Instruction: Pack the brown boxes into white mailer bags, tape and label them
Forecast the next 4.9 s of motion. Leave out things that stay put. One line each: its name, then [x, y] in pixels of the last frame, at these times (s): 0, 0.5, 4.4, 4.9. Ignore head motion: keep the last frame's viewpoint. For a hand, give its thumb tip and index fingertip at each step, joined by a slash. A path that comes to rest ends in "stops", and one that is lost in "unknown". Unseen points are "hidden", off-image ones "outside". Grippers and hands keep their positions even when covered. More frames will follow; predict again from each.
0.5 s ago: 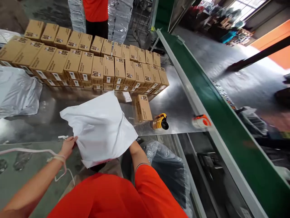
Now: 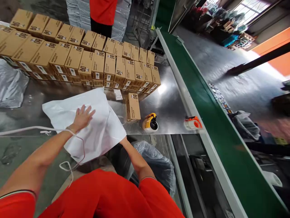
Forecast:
white mailer bag: [87, 125] [88, 123] [84, 128] [81, 126]
left hand: [89, 116]/[91, 112] [90, 103]/[87, 100] unknown

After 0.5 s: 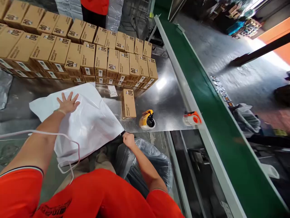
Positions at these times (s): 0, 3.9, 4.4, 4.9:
white mailer bag: [79, 123] [75, 128] [71, 126] hidden
right hand: [125, 135]/[122, 135] [57, 111]/[56, 104] [101, 106]/[98, 98] unknown

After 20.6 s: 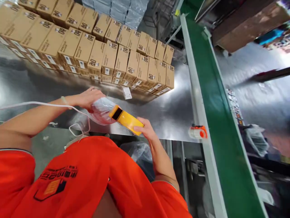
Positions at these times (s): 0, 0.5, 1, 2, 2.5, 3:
white mailer bag: [102, 111] [101, 112] [100, 113] [100, 111] [114, 121] [112, 113]
yellow tape dispenser: [127, 120] [130, 130] [104, 109] [123, 135] [129, 131] [118, 119]
right hand: [132, 129]/[135, 128] [134, 135]/[134, 134] [107, 111]/[109, 113] [124, 139]/[125, 139] [134, 135]/[133, 134] [121, 121]/[125, 124]

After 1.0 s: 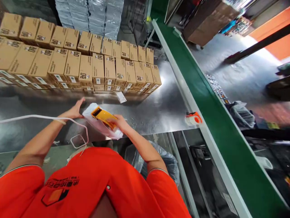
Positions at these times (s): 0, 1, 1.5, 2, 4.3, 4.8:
white mailer bag: [101, 122] [100, 120] [115, 127] [112, 120] [95, 118] [95, 119]
yellow tape dispenser: [104, 117] [126, 138] [132, 132] [120, 124] [104, 136] [110, 136]
left hand: [88, 117]/[87, 99] [110, 136]/[121, 122] [108, 129]/[114, 105] [98, 121]/[109, 104] [101, 123]/[98, 127] [91, 96]/[89, 100]
right hand: [108, 119]/[109, 121] [129, 142]/[130, 142] [137, 135]/[137, 135] [123, 125]/[127, 127] [105, 144]/[113, 145] [111, 139]/[116, 143]

